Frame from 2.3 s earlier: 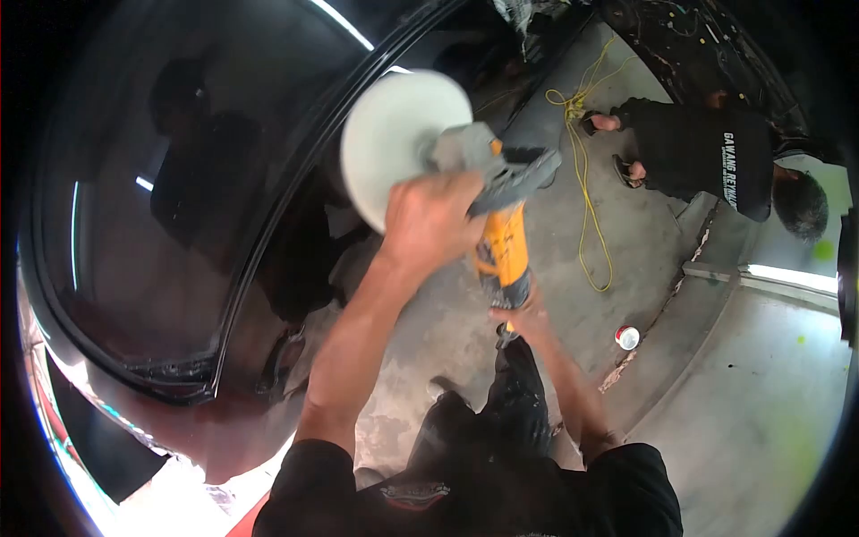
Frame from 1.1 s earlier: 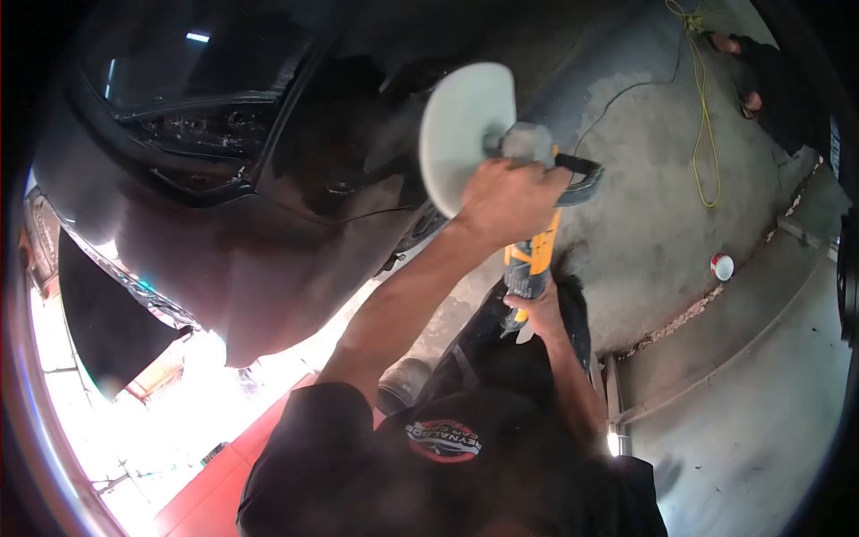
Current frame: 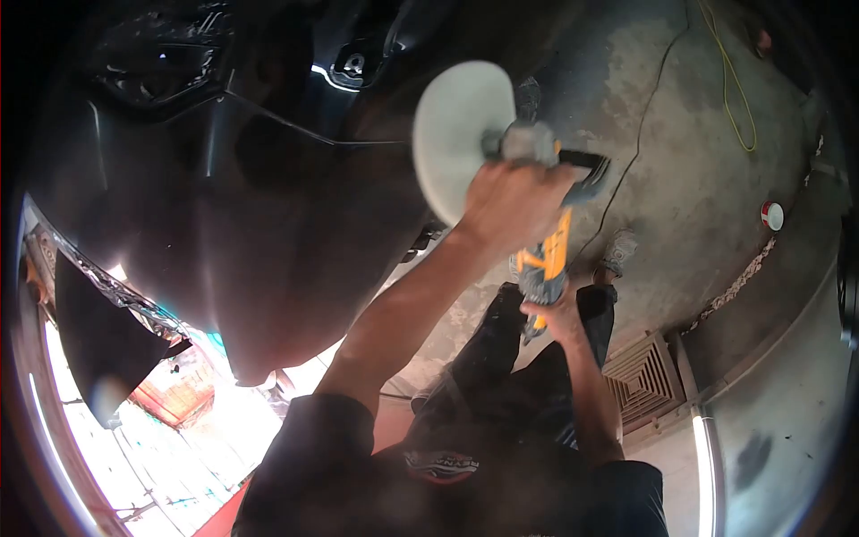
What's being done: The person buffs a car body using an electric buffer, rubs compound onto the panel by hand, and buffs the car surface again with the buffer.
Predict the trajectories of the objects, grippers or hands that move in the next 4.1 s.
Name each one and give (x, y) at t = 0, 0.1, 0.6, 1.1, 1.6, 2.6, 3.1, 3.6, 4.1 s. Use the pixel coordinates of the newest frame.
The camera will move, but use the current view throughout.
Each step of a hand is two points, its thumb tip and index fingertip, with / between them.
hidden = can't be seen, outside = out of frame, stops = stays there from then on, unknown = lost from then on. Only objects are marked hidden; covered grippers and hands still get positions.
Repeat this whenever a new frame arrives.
orange and grey electric buffer with white pad: (526, 191) (494, 217) (375, 288) (364, 266) outside (339, 322) outside outside outside
left hand: (547, 204)/(548, 187) (509, 247)/(511, 233) (365, 391)/(349, 409) (345, 379)/(322, 412) unknown
right hand: (524, 306)/(539, 271) (503, 332)/(523, 290) (452, 390)/(472, 341) (472, 370)/(488, 311) (544, 291)/(581, 209) (438, 415)/(456, 364) (516, 331)/(568, 236) (589, 307)/(647, 208) (626, 270)/(664, 144)

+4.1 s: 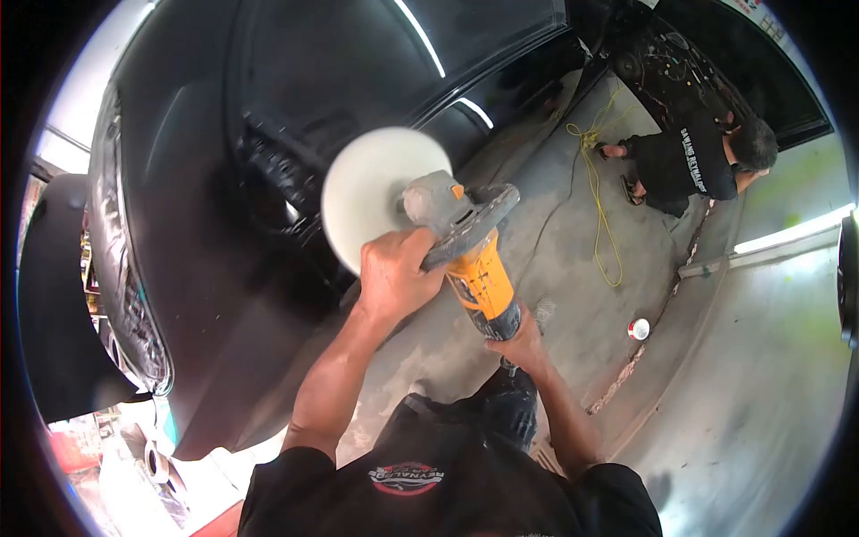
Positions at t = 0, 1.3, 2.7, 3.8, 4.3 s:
orange and grey electric buffer with white pad: (446, 226) (493, 218) (590, 108) (605, 122) (608, 120)
left hand: (438, 251)/(427, 249) (521, 238)/(523, 230) (603, 107)/(602, 94) (619, 115)/(619, 108) (621, 108)/(620, 103)
right hand: (488, 337)/(503, 297) (544, 308)/(549, 272) (594, 197)/(600, 181) (590, 182)/(590, 174) (591, 170)/(592, 164)

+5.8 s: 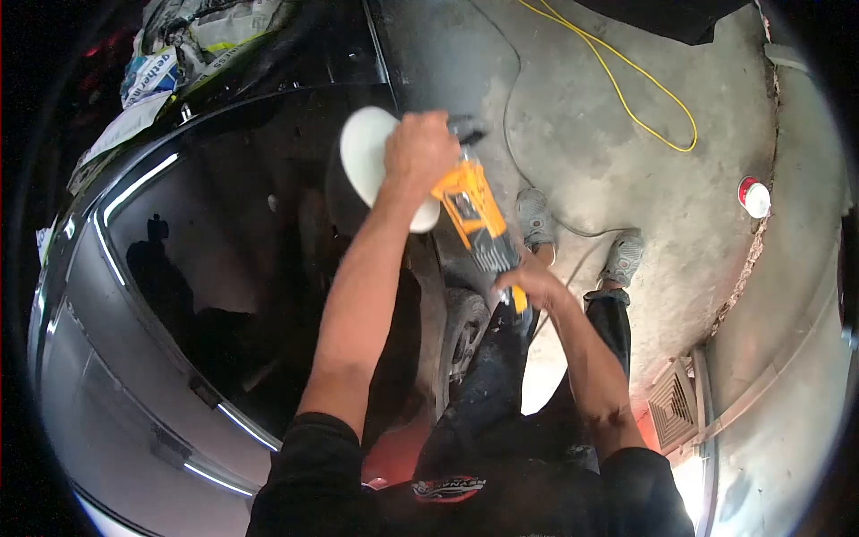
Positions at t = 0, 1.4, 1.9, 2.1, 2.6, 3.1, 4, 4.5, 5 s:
orange and grey electric buffer with white pad: (450, 185) (478, 127) (478, 224) (478, 222) (473, 179) (474, 250) (467, 251) (473, 242) (478, 199)
left hand: (448, 141)/(442, 123) (489, 70)/(478, 64) (485, 180)/(478, 175) (485, 180)/(477, 176) (479, 130)/(470, 124) (486, 207)/(481, 202) (468, 199)/(461, 198) (473, 194)/(470, 189) (475, 133)/(468, 130)
right hand: (495, 292)/(492, 268) (497, 221)/(494, 217) (499, 301)/(496, 300) (507, 299)/(505, 299) (487, 266)/(482, 260) (479, 316)/(473, 316) (489, 334)/(484, 330) (504, 330)/(499, 319) (505, 289)/(503, 280)

